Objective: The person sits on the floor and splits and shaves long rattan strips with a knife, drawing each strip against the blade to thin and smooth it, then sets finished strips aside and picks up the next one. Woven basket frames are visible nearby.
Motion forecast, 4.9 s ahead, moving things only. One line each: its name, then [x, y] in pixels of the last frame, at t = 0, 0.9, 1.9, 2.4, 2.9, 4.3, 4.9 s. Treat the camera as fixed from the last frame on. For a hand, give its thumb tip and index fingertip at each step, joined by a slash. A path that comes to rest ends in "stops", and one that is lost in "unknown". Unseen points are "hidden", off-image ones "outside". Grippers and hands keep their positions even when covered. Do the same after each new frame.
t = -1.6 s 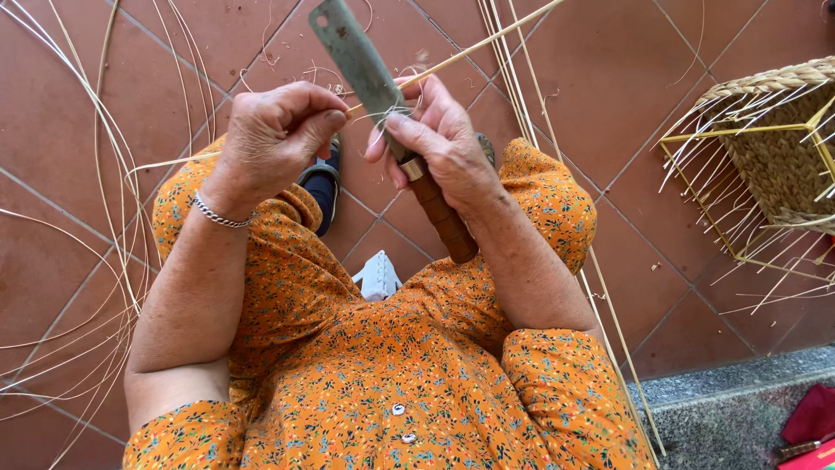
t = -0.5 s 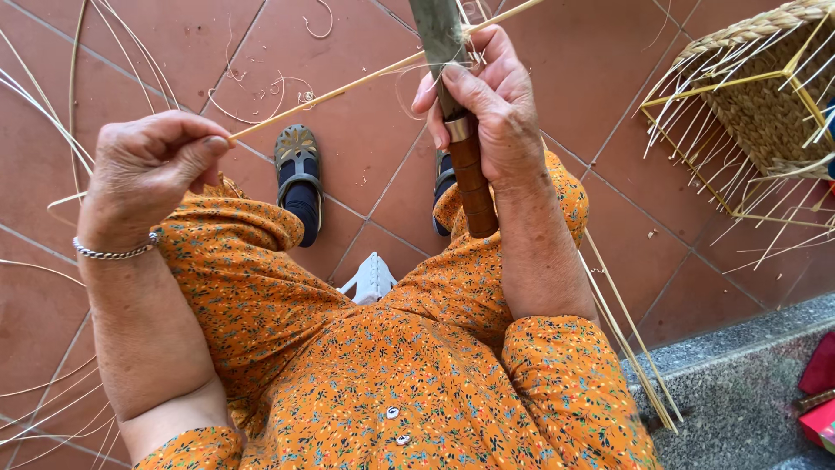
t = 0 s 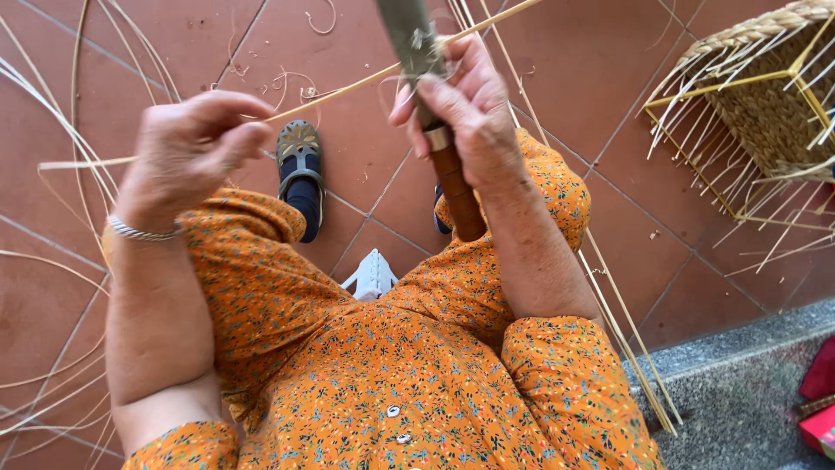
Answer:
knife with wooden handle: [429, 107] [449, 104] [604, 91] [380, 126] [459, 64] [479, 48] [545, 51]
thin flexible rattan strip: [267, 120] [258, 127] [219, 87] [333, 91] [166, 83] [142, 92] [215, 54]
left hand: [261, 129]/[265, 114] [249, 136]/[254, 132] [153, 123]/[158, 125] [319, 91]/[325, 82] outside/[440, 457] [466, 402]/[499, 380] [331, 56]/[353, 27]
right hand: [426, 75]/[436, 59] [444, 72]/[452, 44] [623, 40]/[627, 27] [384, 106]/[361, 61] [459, 33]/[458, 4] [478, 21]/outside [560, 28]/outside

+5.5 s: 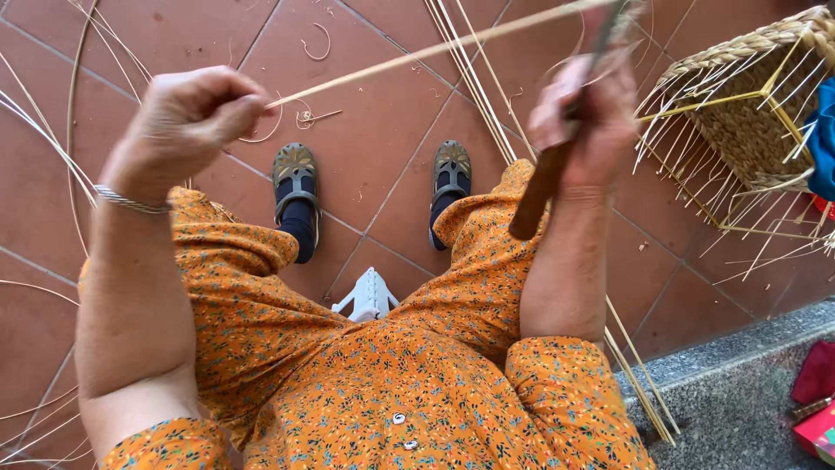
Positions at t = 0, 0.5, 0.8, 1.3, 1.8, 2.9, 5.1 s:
knife with wooden handle: [571, 115] [400, 144] [427, 130] [465, 127] [511, 116] [452, 141] [411, 166]
thin flexible rattan strip: [271, 104] [362, 108] [365, 121] [342, 127] [301, 121] [393, 125] outside
left hand: [265, 110]/[272, 108] [373, 118]/[374, 108] [360, 130]/[356, 123] [333, 134]/[329, 125] [286, 126]/[280, 120] [377, 131]/[380, 123] outside
right hand: [603, 69]/[589, 22] [397, 125]/[391, 101] [425, 112]/[426, 99] [470, 99]/[473, 83] [521, 90]/[526, 69] [467, 118]/[469, 104] [409, 173]/[411, 127]

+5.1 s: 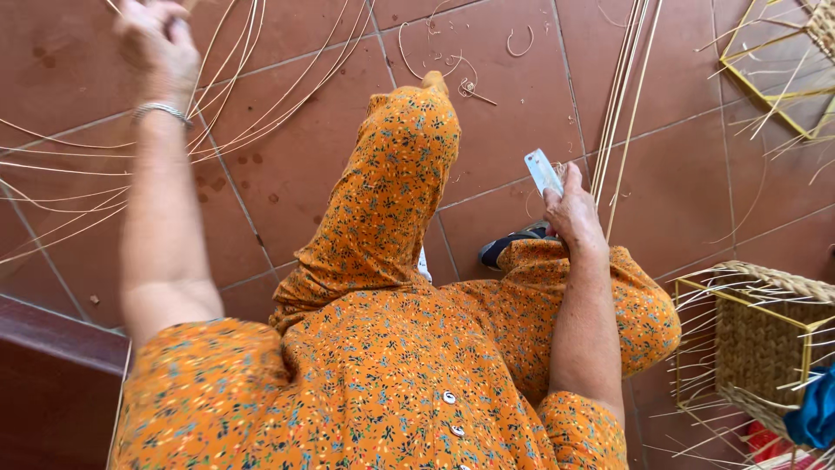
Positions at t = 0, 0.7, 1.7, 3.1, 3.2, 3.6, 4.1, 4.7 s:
knife with wooden handle: [551, 189] [594, 185] [652, 344] [665, 265] [653, 258] [651, 238] [649, 208] [710, 138]
thick stiff rattan strip: [631, 120] [631, 120] [611, 282] [641, 259] [632, 257] [628, 221] [574, 124] [500, 18]
left hand: [174, 6]/outside [352, 21]/[360, 14] [587, 199]/[603, 189] [528, 184]/[525, 167] [527, 182]/[526, 167] [576, 162]/[616, 142] [584, 121]/[592, 99] outside
right hand: [548, 193]/[574, 161] [573, 187]/[607, 138] [641, 274]/[642, 273] [649, 266]/[651, 273] [639, 263]/[643, 269] [634, 237]/[638, 242] [627, 209]/[647, 212] [695, 108]/[670, 111]

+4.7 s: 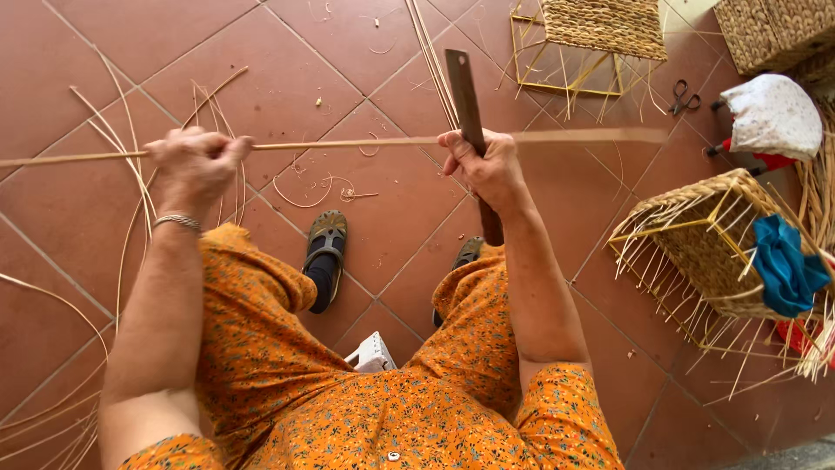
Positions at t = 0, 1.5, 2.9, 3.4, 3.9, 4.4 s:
knife with wooden handle: [475, 146] [448, 193] [465, 190] [503, 186] [529, 190] [458, 191]
thick stiff rattan strip: [313, 145] [312, 185] [327, 192] [375, 172] [363, 168] [348, 176]
left hand: [256, 134]/[240, 146] [391, 157]/[391, 158] [397, 174]/[398, 175] [366, 169]/[366, 175] [287, 167]/[285, 183] [329, 182]/[325, 184]
right hand: [449, 135]/[441, 144] [451, 175]/[450, 180] [465, 171]/[463, 154] [506, 167]/[507, 154] [533, 167]/[538, 152] [462, 179]/[463, 161]

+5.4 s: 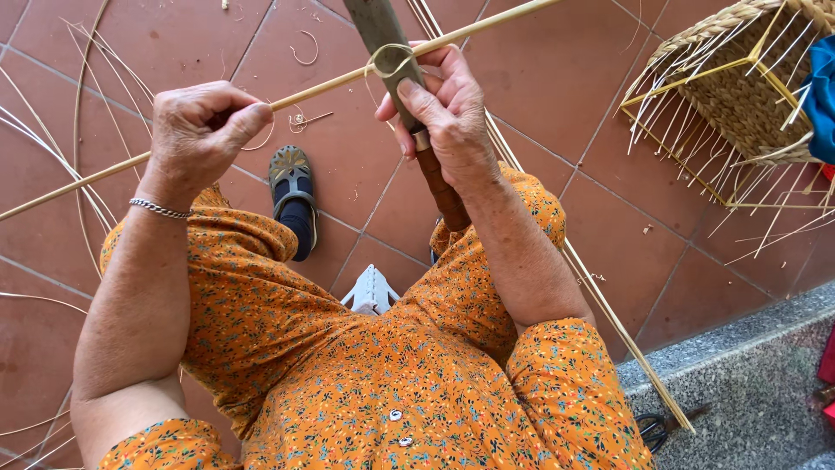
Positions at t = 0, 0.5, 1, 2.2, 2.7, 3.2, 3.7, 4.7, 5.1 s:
knife with wooden handle: [411, 107] [450, 101] [441, 106] [471, 106] [517, 110] [378, 135] [423, 116] [473, 106] [360, 130]
thick stiff rattan strip: [248, 115] [212, 119] [212, 121] [145, 151] [141, 146] [201, 157] [182, 154] [163, 147] [202, 153]
left hand: [261, 105]/[264, 114] [190, 109]/[200, 127] [197, 118]/[199, 125] [266, 110]/[256, 112] [253, 97]/[254, 94] [323, 110]/[313, 105] [303, 114]/[295, 110] [277, 97]/[277, 92] [329, 105]/[322, 97]
right hand: [405, 78]/[407, 53] [448, 67]/[454, 34] [439, 69]/[446, 36] [473, 69]/[478, 45] [540, 67]/[537, 19] [374, 118]/[373, 68] [422, 82]/[424, 50] [491, 73]/[477, 27] [356, 113]/[349, 85]

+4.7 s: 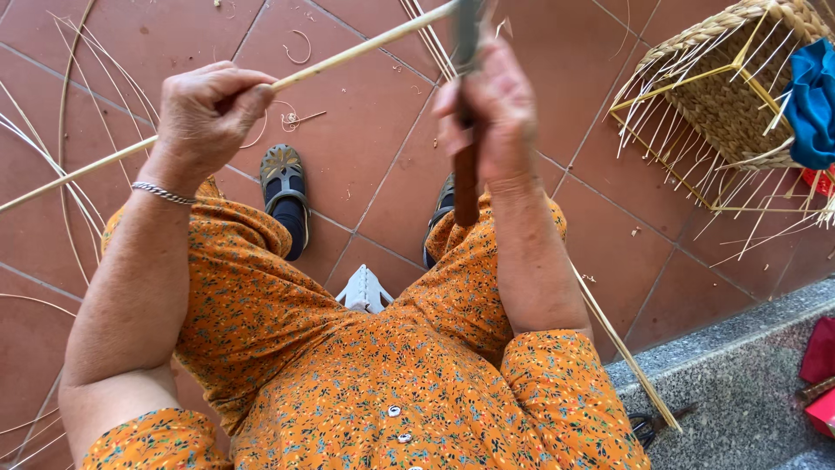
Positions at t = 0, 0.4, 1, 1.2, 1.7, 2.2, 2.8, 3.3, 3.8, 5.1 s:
knife with wooden handle: [466, 104] [353, 127] [430, 109] [449, 108] [443, 117] [365, 131] [440, 111] [464, 112] [542, 104] [366, 134]
thick stiff rattan strip: [151, 141] [192, 147] [162, 147] [156, 147] [169, 139] [197, 147] [177, 145] [177, 146] [144, 144] [209, 153]
left hand: [269, 93]/[269, 88] [322, 101]/[315, 93] [294, 105]/[288, 101] [284, 109]/[279, 104] [292, 99]/[283, 98] [325, 105]/[311, 102] [304, 109]/[295, 105] [302, 113]/[291, 109] [269, 98]/[260, 101] [335, 98]/[335, 88]
right hand: [483, 72]/[469, 26] [348, 110]/[342, 82] [427, 70]/[427, 52] [451, 75]/[450, 51] [447, 95]/[450, 47] [363, 105]/[360, 79] [441, 73]/[442, 58] [469, 78]/[469, 63] [583, 51]/[568, 20] [357, 111]/[349, 78]

